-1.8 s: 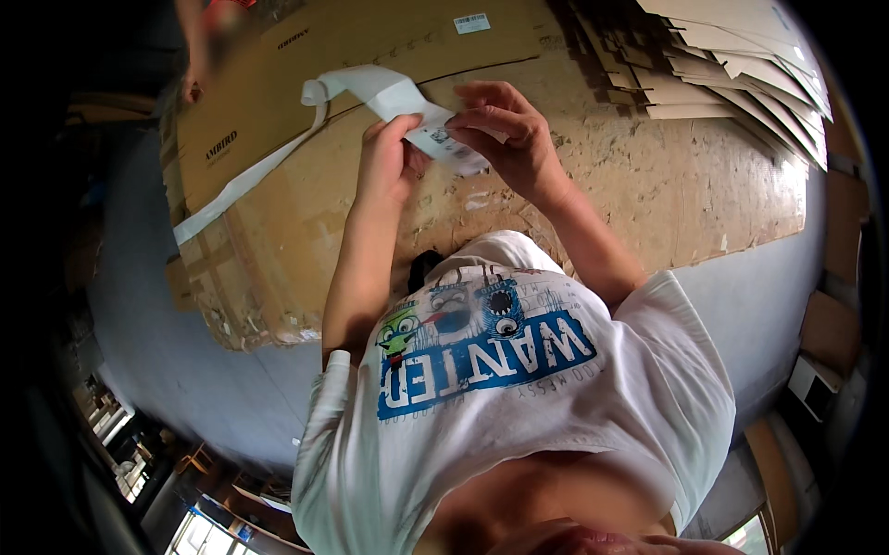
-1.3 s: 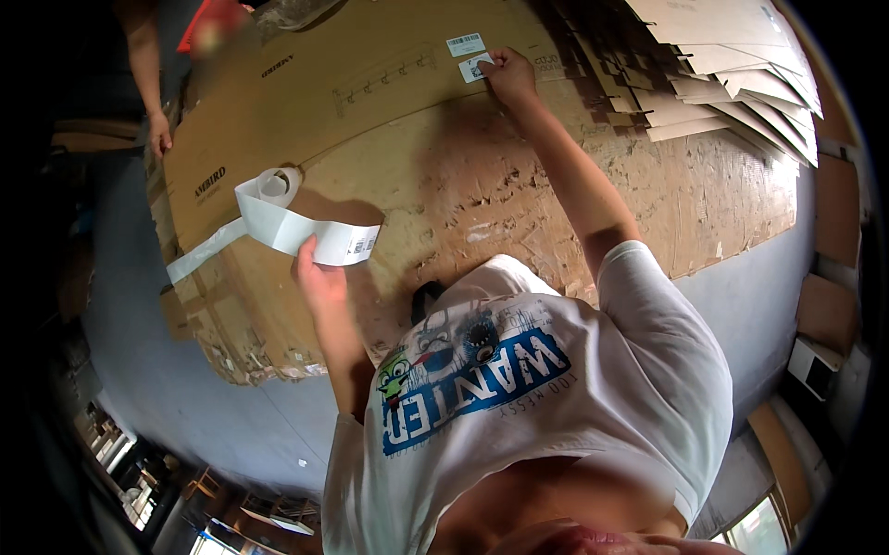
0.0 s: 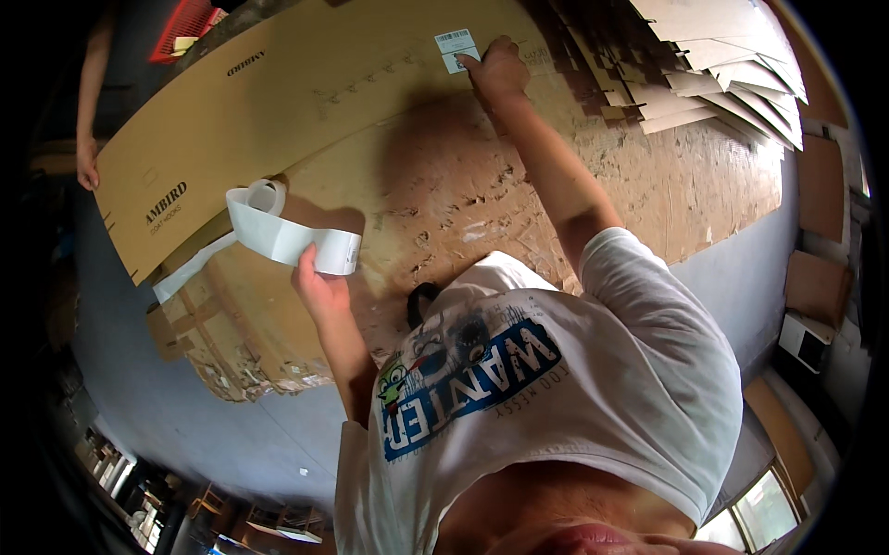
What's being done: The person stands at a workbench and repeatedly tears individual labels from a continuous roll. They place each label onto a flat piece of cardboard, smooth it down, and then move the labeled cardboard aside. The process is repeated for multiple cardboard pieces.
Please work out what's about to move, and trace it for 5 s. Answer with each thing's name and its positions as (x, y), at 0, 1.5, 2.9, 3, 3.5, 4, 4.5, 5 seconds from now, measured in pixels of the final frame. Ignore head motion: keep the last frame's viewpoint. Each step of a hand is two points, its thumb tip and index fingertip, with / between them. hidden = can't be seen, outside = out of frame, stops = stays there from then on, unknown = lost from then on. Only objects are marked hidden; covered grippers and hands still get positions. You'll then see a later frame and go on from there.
long white label backing strip: (253, 222) (281, 201) (256, 202) (257, 202) (262, 198) (262, 204) (261, 210) (254, 238)
small white QR label: hidden (442, 294) (447, 65) (449, 65) stops
left hand: (309, 246)/(311, 235) (398, 250)/(406, 245) (354, 226)/(351, 218) (354, 226)/(351, 218) (356, 221)/(352, 214) (355, 221)/(352, 215) (350, 224)/(347, 216) (348, 241)/(345, 235)
right hand: (466, 55)/(493, 48) (446, 274)/(440, 270) (459, 49)/(461, 53) (461, 49)/(462, 52) (454, 57)/(461, 54) (455, 62)/(461, 54) (454, 61)/(466, 52) (474, 59)/(481, 53)

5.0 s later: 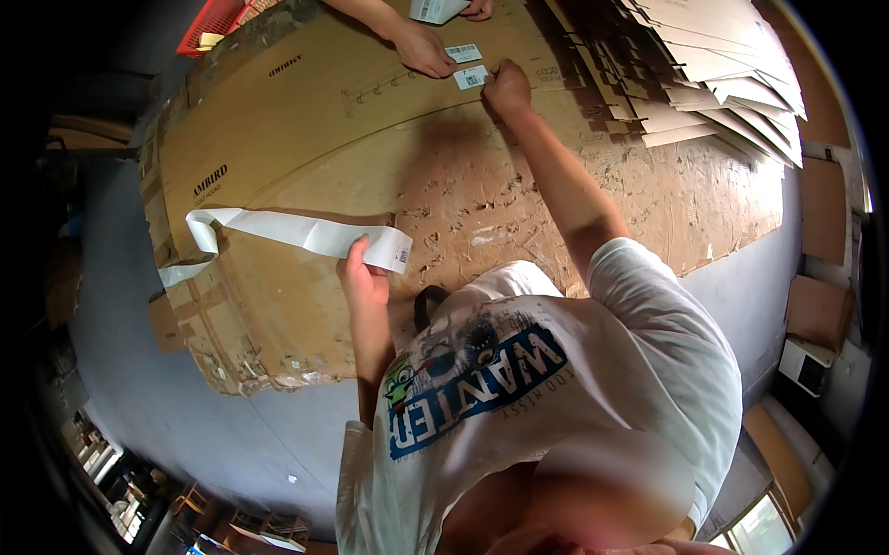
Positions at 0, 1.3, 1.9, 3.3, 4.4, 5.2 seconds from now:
long white label backing strip: (271, 226) (282, 227) (261, 255) (259, 193) (236, 169) (241, 175)
small white QR label: hidden (427, 278) (536, 57) (539, 14) (572, 131) (490, 53)
left hand: (362, 237)/(359, 232) (396, 224)/(406, 213) (336, 335)/(330, 323) (316, 154)/(323, 156) (311, 199)/(309, 205) (315, 202)/(305, 208)
right hand: (489, 76)/(496, 71) (439, 245)/(427, 230) (508, 111)/(530, 72) (533, 59)/(545, 26) (582, 158)/(585, 133) (516, 43)/(508, 50)

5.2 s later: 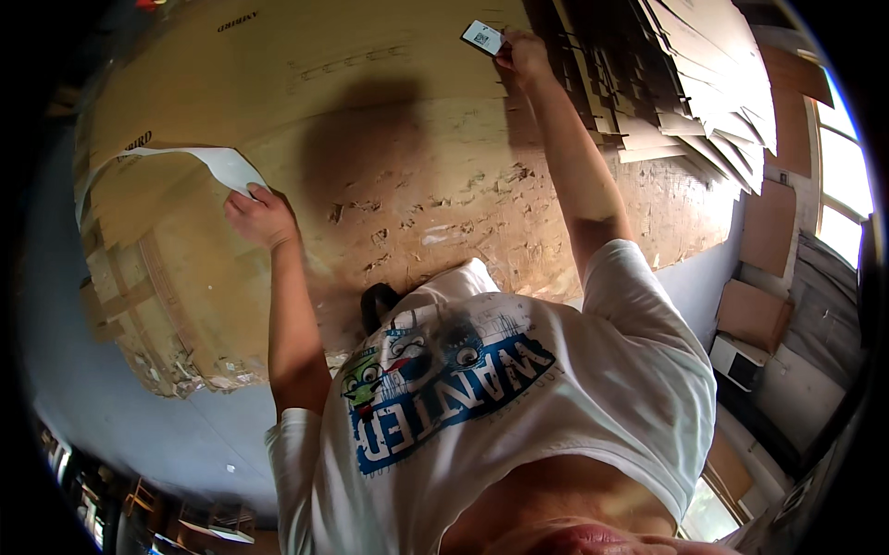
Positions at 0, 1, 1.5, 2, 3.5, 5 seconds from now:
long white label backing strip: (174, 150) (177, 150) (179, 151) (176, 149) (331, 185) (366, 214)
small white QR label: (482, 37) (457, 66) stops
left hand: (253, 184)/(241, 190) (254, 183)/(244, 189) (255, 183)/(242, 189) (255, 182)/(244, 188) (420, 282)/(423, 275) (345, 226)/(342, 209)
right hand: (506, 31)/(495, 36) (459, 65)/(461, 63) (455, 64)/(461, 59) (473, 68)/(497, 52) (465, 194)/(435, 205) (673, 267)/(680, 243)

